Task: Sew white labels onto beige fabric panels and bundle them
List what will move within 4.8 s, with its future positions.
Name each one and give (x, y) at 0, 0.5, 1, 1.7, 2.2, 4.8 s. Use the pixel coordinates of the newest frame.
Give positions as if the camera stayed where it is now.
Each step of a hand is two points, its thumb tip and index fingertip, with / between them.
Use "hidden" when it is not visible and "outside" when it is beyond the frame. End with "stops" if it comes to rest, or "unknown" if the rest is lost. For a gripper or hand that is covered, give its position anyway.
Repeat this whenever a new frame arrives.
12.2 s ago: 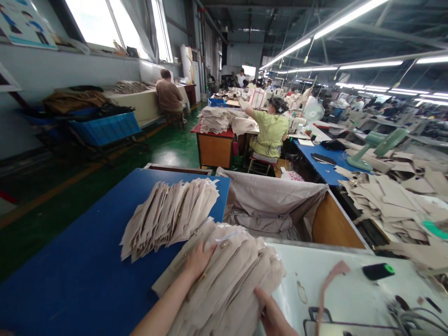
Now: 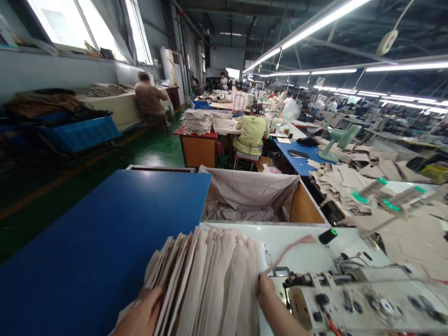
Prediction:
pink fabric tie strip: (280, 258) (284, 264) (253, 261) (187, 279) (164, 304) (188, 305)
left hand: (156, 299)/(168, 294) (154, 294)/(153, 309) (177, 294)/(177, 307) (186, 303)/(189, 314) (211, 263)/(214, 271) (172, 269)/(165, 270)

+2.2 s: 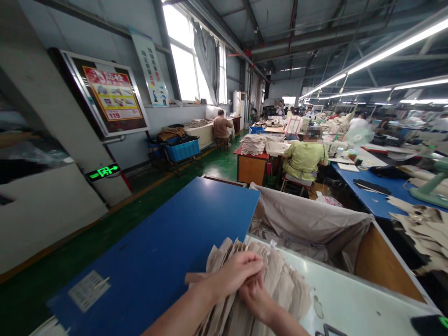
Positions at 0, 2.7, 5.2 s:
pink fabric tie strip: (234, 271) (247, 290) (229, 287)
left hand: (263, 262)/(264, 272) (227, 259)/(222, 258) (226, 272)/(231, 280)
right hand: (234, 282)/(226, 283) (279, 295)/(279, 328) (234, 290)/(231, 298)

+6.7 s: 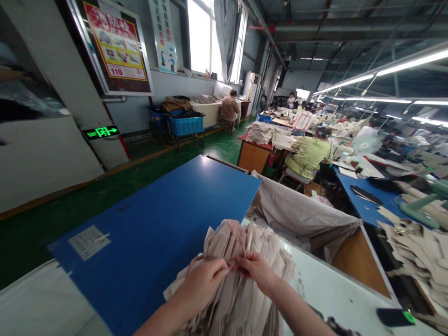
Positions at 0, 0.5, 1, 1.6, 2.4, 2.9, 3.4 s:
stack of beige fabric panels: (234, 283) (234, 283) (234, 283) (234, 283) (234, 283) (236, 283) (251, 285)
pink fabric tie strip: (234, 263) (234, 257) (238, 255) (233, 260) (238, 268) (245, 272) (265, 280)
left hand: (225, 272)/(227, 279) (239, 268)/(244, 264) (233, 250)/(238, 253) (233, 242)/(230, 239) (225, 236)/(223, 232) (217, 259)/(223, 245) (185, 302)/(178, 291)
right hand: (235, 257)/(234, 270) (238, 266)/(236, 268) (246, 255)/(242, 260) (248, 261)/(245, 267) (250, 277)/(246, 289) (260, 270)/(267, 292) (286, 274)/(296, 293)

